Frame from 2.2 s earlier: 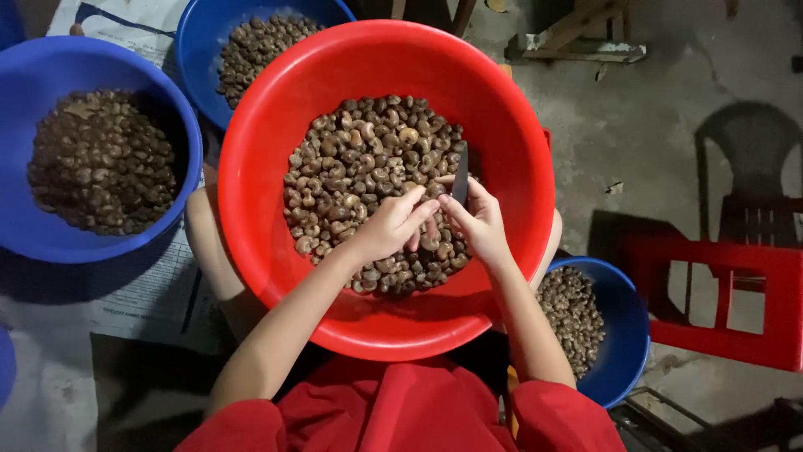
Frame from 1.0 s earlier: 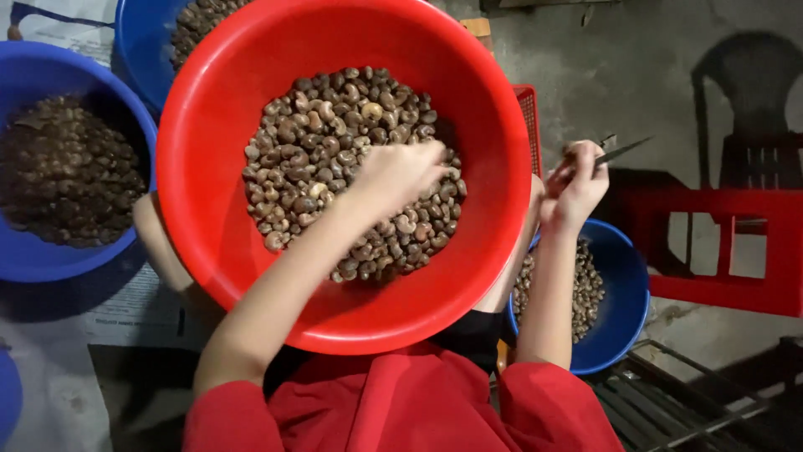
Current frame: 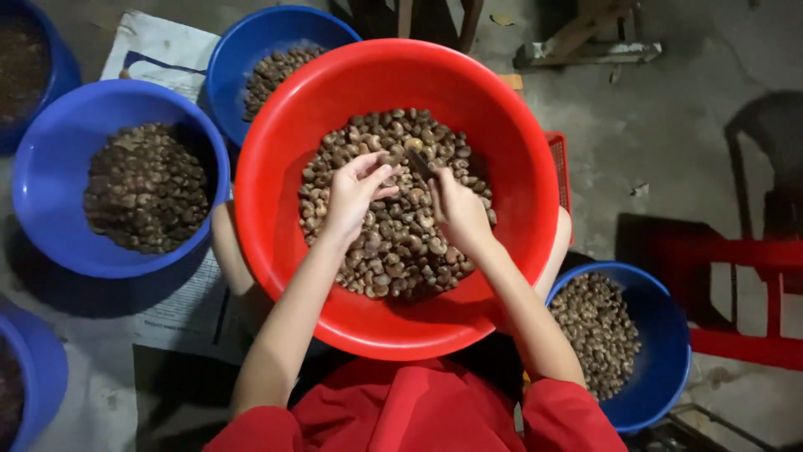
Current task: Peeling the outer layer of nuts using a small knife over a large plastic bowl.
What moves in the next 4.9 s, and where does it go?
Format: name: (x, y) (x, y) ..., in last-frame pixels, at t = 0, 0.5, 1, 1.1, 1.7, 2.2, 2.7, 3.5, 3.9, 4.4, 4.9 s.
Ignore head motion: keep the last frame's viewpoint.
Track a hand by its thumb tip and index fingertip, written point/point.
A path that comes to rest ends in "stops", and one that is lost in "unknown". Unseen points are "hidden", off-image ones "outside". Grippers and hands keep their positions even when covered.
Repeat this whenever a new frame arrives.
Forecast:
small dark knife: (422, 167) (414, 175) (422, 172) (430, 167) (430, 171) (445, 164) (447, 170) (443, 161) (448, 172) (421, 178) (425, 178)
brown cashew nut: (390, 161) (390, 164) (392, 167) (389, 164) (396, 172) (429, 180) (422, 182) (406, 171) (422, 179) (405, 174) (407, 176)
left hand: (387, 167)/(385, 154) (390, 172)/(388, 157) (390, 172)/(392, 159) (386, 171)/(390, 159) (395, 178)/(392, 164) (418, 196)/(423, 182) (417, 191)/(417, 177) (400, 179)/(397, 171) (421, 191)/(420, 174) (407, 182)/(410, 174) (406, 187)/(404, 172)

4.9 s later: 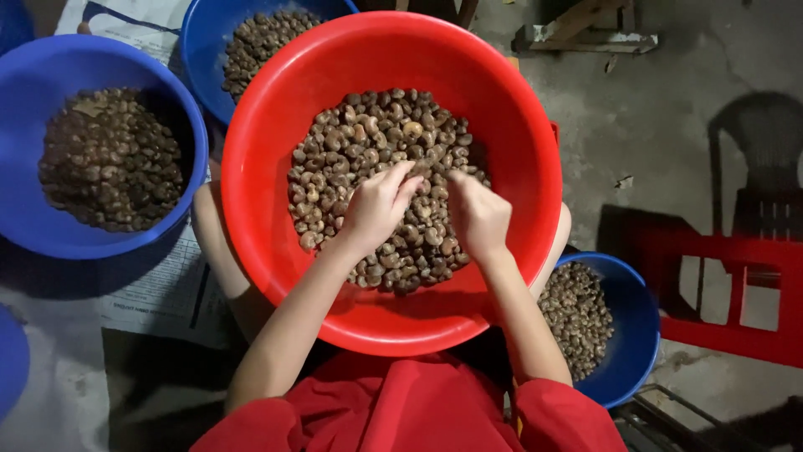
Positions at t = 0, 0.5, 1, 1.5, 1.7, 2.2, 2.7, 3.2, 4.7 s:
small dark knife: (439, 172) (438, 179) (478, 172) (587, 196) (597, 180) (438, 141) (432, 154) (443, 155) (448, 151)
brown cashew nut: (420, 168) (425, 177) (447, 186) hidden hidden hidden hidden hidden hidden
left hand: (419, 180)/(417, 164) (423, 186)/(425, 196) (449, 202)/(445, 192) (332, 220)/(332, 204) (339, 223)/(333, 205) (417, 163)/(415, 140) (417, 159)/(414, 136) (420, 163)/(417, 142) (416, 166)/(412, 142)
right hand: (453, 182)/(448, 171) (449, 186)/(444, 178) (450, 187)/(450, 178) (572, 193)/(578, 202) (590, 179)/(580, 187) (447, 167)/(447, 156) (444, 172)/(444, 160) (455, 171)/(452, 158) (460, 164)/(458, 154)

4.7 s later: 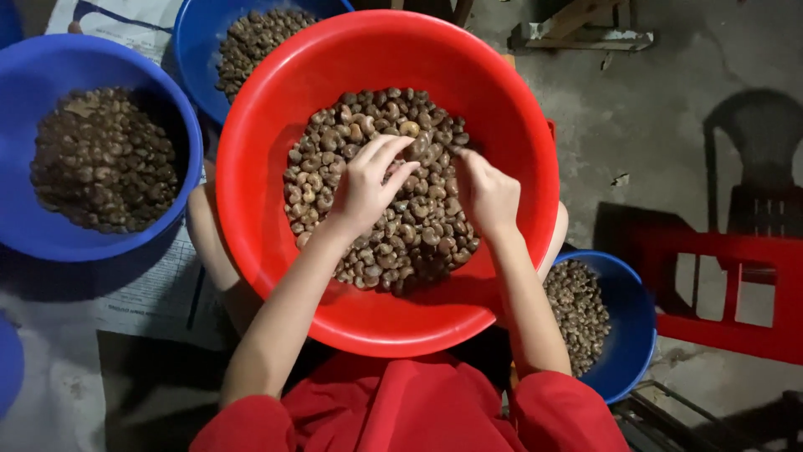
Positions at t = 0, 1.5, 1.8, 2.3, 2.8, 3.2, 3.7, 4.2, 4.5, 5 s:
small dark knife: (448, 148) (440, 158) (442, 154) (484, 149) (578, 204) (590, 156) (426, 156) (426, 160) (440, 156) (448, 151)
brown cashew nut: (419, 148) (421, 149) (423, 150) (458, 170) hidden hidden hidden hidden hidden hidden
brown cashew nut: hidden hidden hidden hidden hidden (415, 161) (404, 143) (406, 146) (412, 150) (421, 164)
left hand: (416, 163)/(412, 139) (409, 150)/(424, 167) (410, 150)/(426, 164) (458, 181)/(453, 168) (401, 193)/(404, 177) (418, 170)/(417, 156) (402, 152)/(397, 135) (403, 154)/(404, 145) (407, 160)/(407, 151) (416, 173)/(415, 160)
right hand: (459, 162)/(457, 151) (449, 171)/(447, 166) (449, 168)/(451, 163) (469, 167)/(461, 152) (558, 200)/(555, 205) (613, 138)/(600, 134) (440, 173)/(439, 159) (441, 178)/(439, 165) (449, 170)/(445, 160) (449, 167)/(452, 158)

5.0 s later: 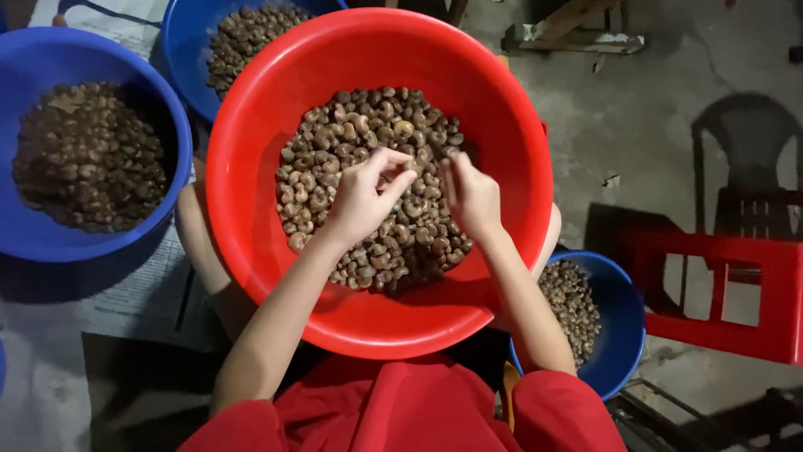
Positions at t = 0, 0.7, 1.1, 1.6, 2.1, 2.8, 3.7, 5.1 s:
small dark knife: (442, 151) (446, 146) (427, 162) (431, 155) (443, 155) (609, 202) (688, 140) (426, 138)
left hand: (410, 174)/(409, 160) (413, 166)/(410, 147) (413, 169)/(404, 151) (411, 163)/(405, 150) (417, 166)/(412, 150) (486, 100)/(483, 89) (433, 179)/(431, 194) (404, 144)/(399, 132)
right hand: (443, 167)/(445, 158) (451, 163)/(447, 155) (439, 178)/(436, 167) (443, 170)/(438, 163) (444, 168)/(446, 165) (600, 187)/(603, 191) (683, 135)/(673, 137) (437, 161)/(435, 149)

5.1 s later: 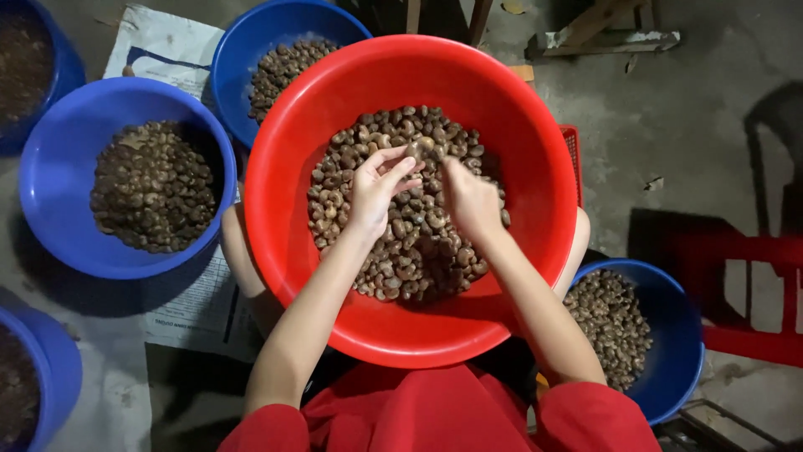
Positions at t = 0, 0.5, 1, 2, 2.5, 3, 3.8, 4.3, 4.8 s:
small dark knife: (435, 153) (434, 152) (436, 151) (443, 153) (448, 148) (447, 163) (466, 163) (442, 166) (426, 159)
brown cashew nut: (418, 151) (414, 148) (412, 146) (417, 155) (422, 164) (421, 164) (436, 171) (424, 160) (409, 155)
left hand: (413, 160)/(409, 149) (415, 159)/(408, 151) (404, 154)/(400, 149) (416, 161)/(422, 175) (419, 175)/(407, 178) (415, 178)/(408, 181) (425, 174)/(424, 155) (426, 172)/(422, 149) (408, 161)/(408, 144)
right hand: (447, 174)/(444, 163) (446, 174)/(448, 163) (446, 176)/(449, 166) (450, 168)/(442, 157) (460, 163)/(453, 157) (454, 174)/(450, 166) (432, 185)/(443, 163) (431, 178)/(432, 159) (443, 179)/(438, 166)

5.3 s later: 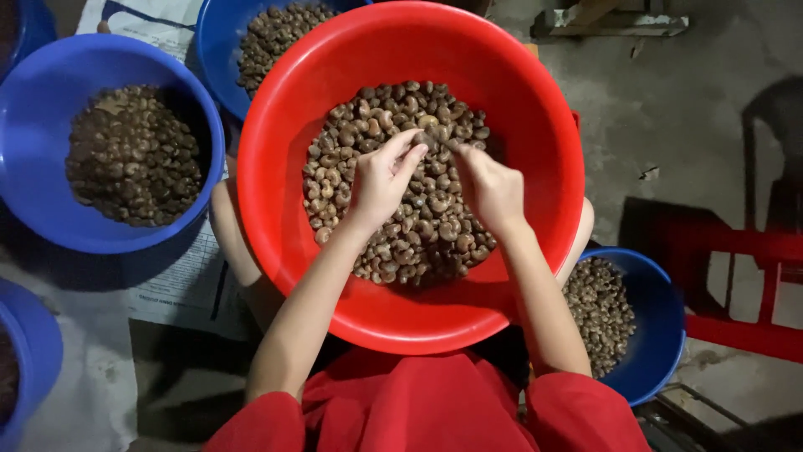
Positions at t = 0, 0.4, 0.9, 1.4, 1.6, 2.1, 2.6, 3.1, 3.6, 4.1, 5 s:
small dark knife: (445, 143) (474, 138) (463, 136) (458, 139) (485, 149) (624, 186) (676, 129) (514, 98) (445, 126) (440, 139) (446, 137)
brown cashew nut: (427, 139) (445, 160) (433, 148) (424, 142) (460, 162) hidden hidden hidden hidden hidden hidden
left hand: (422, 145)/(420, 129) (439, 175)/(440, 157) (441, 159)/(440, 148) (424, 152)/(428, 149) (456, 174)/(457, 158) (418, 152)/(420, 162) (396, 179)/(401, 173) (418, 172)/(417, 170) (405, 136)/(406, 123) (406, 134)/(400, 118) (413, 137)/(407, 128)
right hand: (458, 157)/(453, 148) (458, 157)/(459, 141) (466, 156)/(460, 159) (465, 149)/(462, 148) (461, 159)/(466, 141) (602, 178)/(604, 187) (687, 126)/(656, 119) (511, 117)/(501, 122) (455, 147)/(454, 143) (450, 155)/(453, 152) (456, 156)/(461, 155)

